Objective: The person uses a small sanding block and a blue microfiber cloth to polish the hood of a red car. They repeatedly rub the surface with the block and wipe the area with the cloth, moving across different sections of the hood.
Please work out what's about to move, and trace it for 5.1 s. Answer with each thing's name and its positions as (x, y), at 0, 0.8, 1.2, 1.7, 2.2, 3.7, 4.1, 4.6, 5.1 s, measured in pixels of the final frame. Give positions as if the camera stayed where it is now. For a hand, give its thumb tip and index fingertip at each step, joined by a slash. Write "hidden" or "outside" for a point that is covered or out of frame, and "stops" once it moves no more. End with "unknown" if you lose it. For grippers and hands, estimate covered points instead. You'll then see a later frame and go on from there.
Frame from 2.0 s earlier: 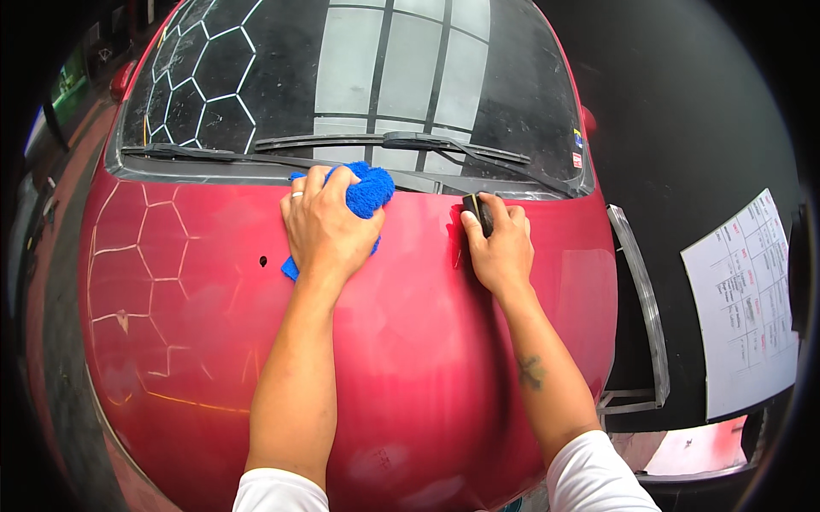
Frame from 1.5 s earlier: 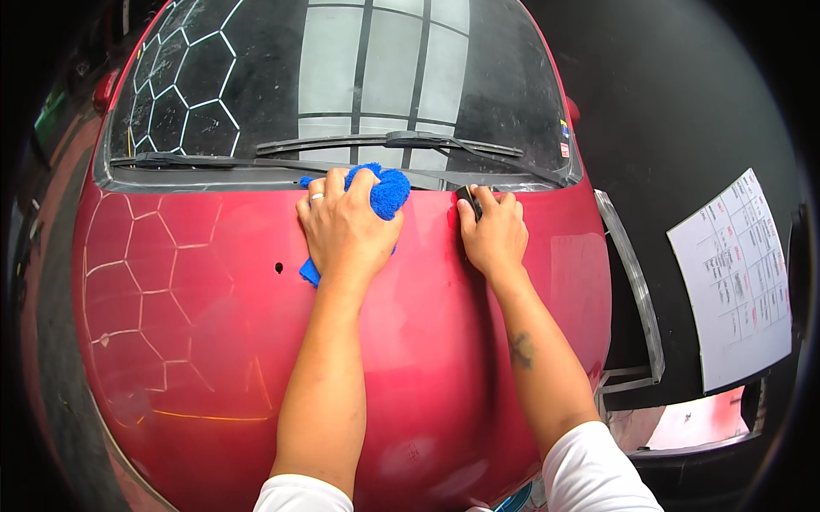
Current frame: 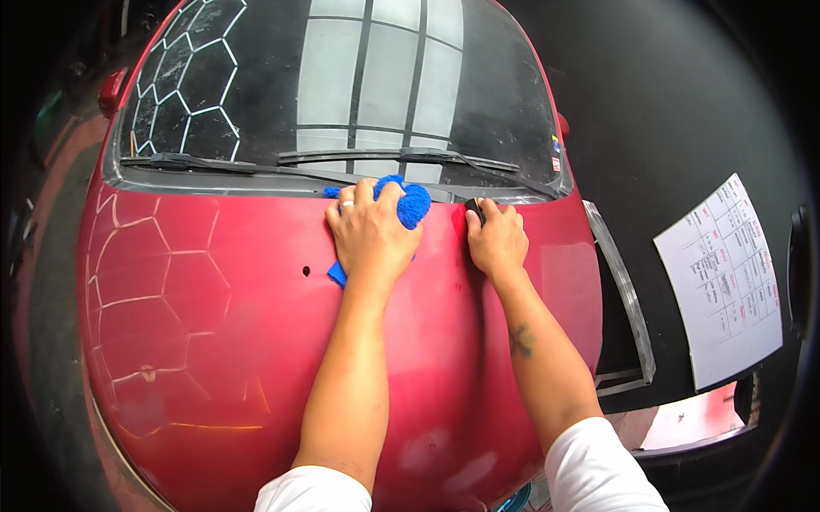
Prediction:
blue microfiber cloth: (391, 215) (392, 215) (392, 215) (390, 215) (387, 214) (485, 365) (365, 339) (376, 289) (478, 242)
small black sanding block: (475, 212) (475, 214) (476, 214) (471, 215) (513, 221) (593, 442) (587, 476) outside (585, 417)
left hand: (411, 217)/(395, 196) (412, 218)/(395, 196) (414, 218)/(394, 196) (411, 221)/(392, 199) (406, 219)/(388, 197) (484, 397)/(499, 361) (385, 363)/(377, 316) (409, 326)/(399, 255) (492, 273)/(493, 238)
right hand: (467, 220)/(481, 210) (466, 217)/(478, 203) (468, 222)/(478, 210) (464, 219)/(474, 206) (503, 224)/(522, 208) (592, 445)/(597, 433) (583, 481)/(593, 466) outside (576, 436)/(589, 409)

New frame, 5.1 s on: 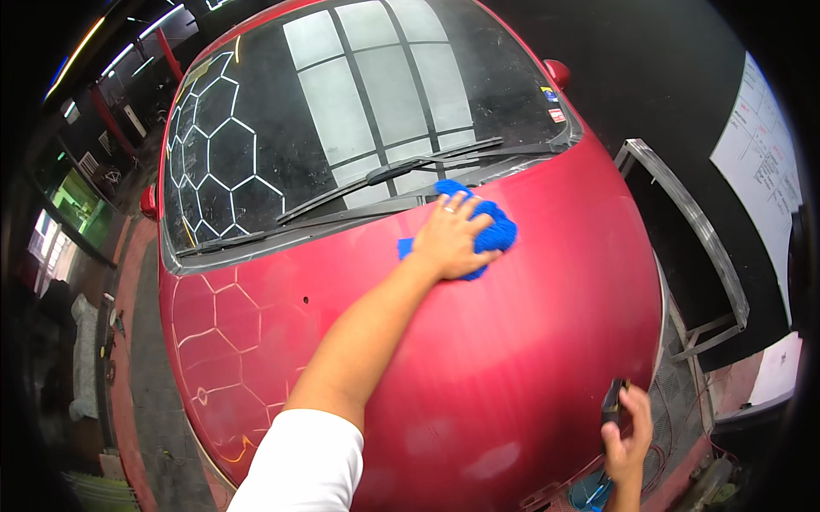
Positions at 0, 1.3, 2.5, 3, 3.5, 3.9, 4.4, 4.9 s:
blue microfiber cloth: (471, 230) (363, 221) stops
small black sanding block: (615, 402) (454, 206) (462, 201) (454, 207) (454, 212) (460, 202) (453, 208) (455, 214)
left hand: (494, 257)/(487, 221) (381, 221)/(358, 204) stops
right hand: (602, 427)/(621, 392) (446, 211)/(456, 198) (451, 215)/(463, 206) (444, 215)/(457, 202) stops

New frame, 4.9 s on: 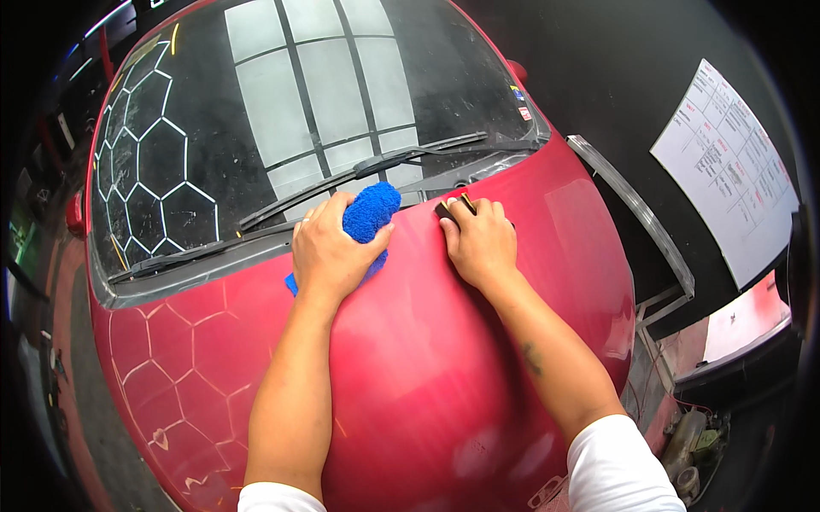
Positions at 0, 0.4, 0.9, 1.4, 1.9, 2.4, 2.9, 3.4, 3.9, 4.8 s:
small black sanding block: (454, 211) (454, 196) (480, 191) (454, 225) (447, 202) stops
right hand: (446, 214)/(452, 198) (444, 206)/(454, 189) (476, 202)/(482, 174) (458, 236)/(452, 208) (449, 220)/(450, 192) (443, 213)/(452, 189) (435, 213)/(453, 198) (437, 216)/(452, 194) stops

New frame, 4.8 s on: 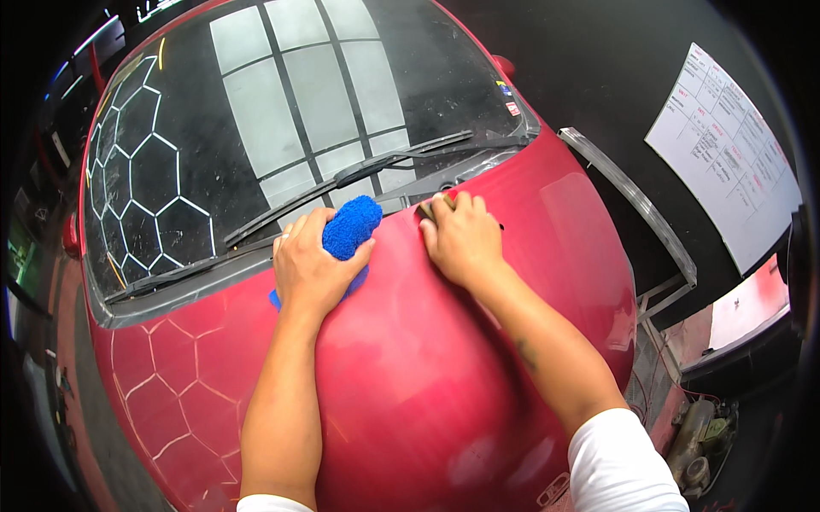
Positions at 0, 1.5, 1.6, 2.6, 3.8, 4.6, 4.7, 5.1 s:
blue microfiber cloth: (342, 238) (335, 246) (333, 246) (501, 316) (430, 419) (415, 362) (381, 299) (486, 282)
small black sanding block: (433, 211) (545, 247) (566, 265) (628, 374) (640, 376) (642, 361) stops
left hand: (365, 245)/(333, 224) (357, 250)/(327, 222) (355, 250)/(328, 220) (528, 350)/(537, 304) (418, 258)/(384, 207) (469, 372)/(431, 313) (440, 300)/(403, 246) (536, 300)/(534, 263)
right hand: (427, 224)/(440, 204) (540, 255)/(551, 228) (559, 271)/(570, 243) (629, 374)/(630, 354) (642, 380)/(644, 362) (642, 366)/(644, 346) stops

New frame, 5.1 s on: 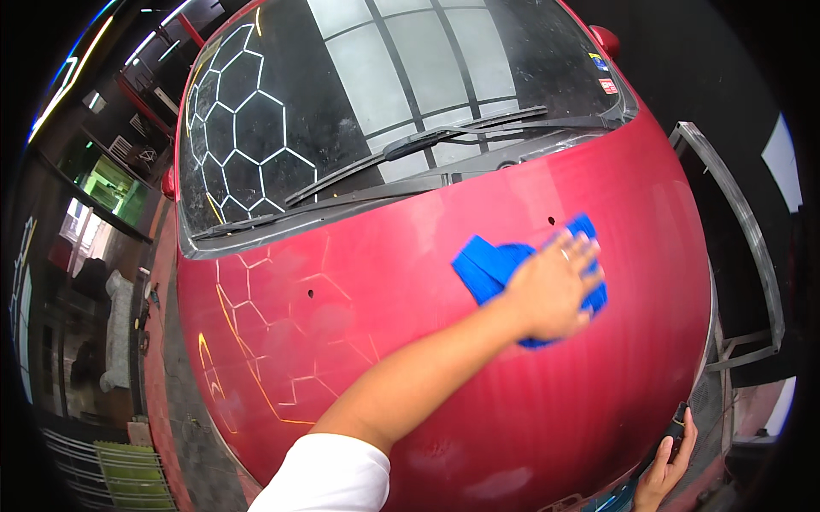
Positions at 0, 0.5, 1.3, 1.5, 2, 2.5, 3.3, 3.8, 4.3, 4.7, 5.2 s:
blue microfiber cloth: (532, 279) (449, 295) (368, 246) (369, 248) (369, 247) (368, 247) (368, 247) (369, 246) (368, 247) (367, 241) (582, 272)
small black sanding block: (674, 431) (673, 455) (507, 222) (494, 200) (492, 216) (486, 195) (493, 211) (492, 197) (487, 190) (665, 331) (691, 467)
left hand: (582, 314)/(594, 270) (503, 321)/(507, 298) (416, 212)/(400, 202) (419, 212)/(404, 200) (420, 212)/(406, 200) (418, 213)/(403, 202) (420, 213)/(403, 200) (420, 214)/(403, 201) (419, 214)/(405, 201) (414, 215)/(410, 195) (628, 304)/(634, 270)
right hand: (669, 435)/(687, 409) (665, 460)/(690, 434) (502, 234)/(510, 203) (488, 208)/(496, 183) (484, 215)/(488, 194) (484, 211)/(485, 190) (489, 215)/(490, 195) (488, 214)/(489, 194) (484, 199)/(485, 179) (657, 342)/(670, 314) (690, 467)/(704, 451)

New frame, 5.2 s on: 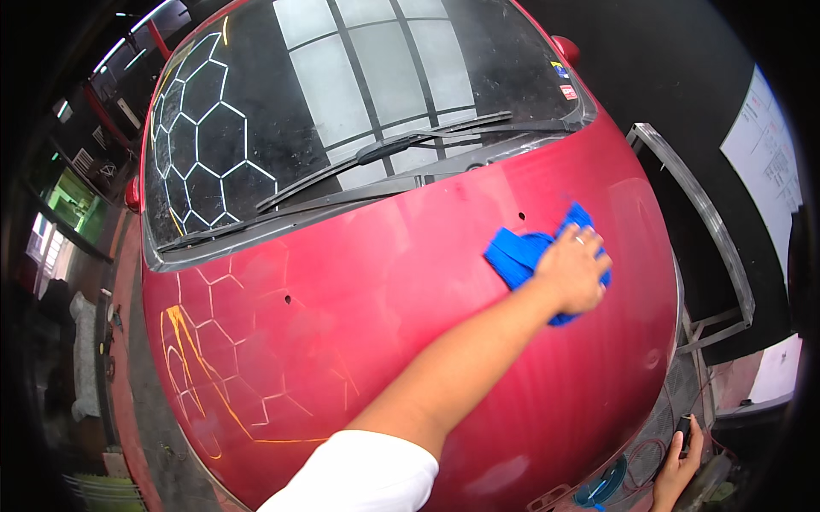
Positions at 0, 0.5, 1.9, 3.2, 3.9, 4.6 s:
blue microfiber cloth: (551, 264) (440, 229) (317, 501) (482, 491) (625, 416) (503, 479)
small black sanding block: (683, 434) (680, 446) outside outside outside (628, 509)
left hand: (598, 290)/(601, 258) (478, 240)/(454, 182) (347, 504)/(304, 487) (512, 481)/(511, 468) (628, 438)/(646, 414) (523, 472)/(523, 455)
right hand: (681, 434)/(692, 417) (681, 446)/(691, 429) outside outside (644, 506)/(645, 505) (631, 496)/(634, 493)

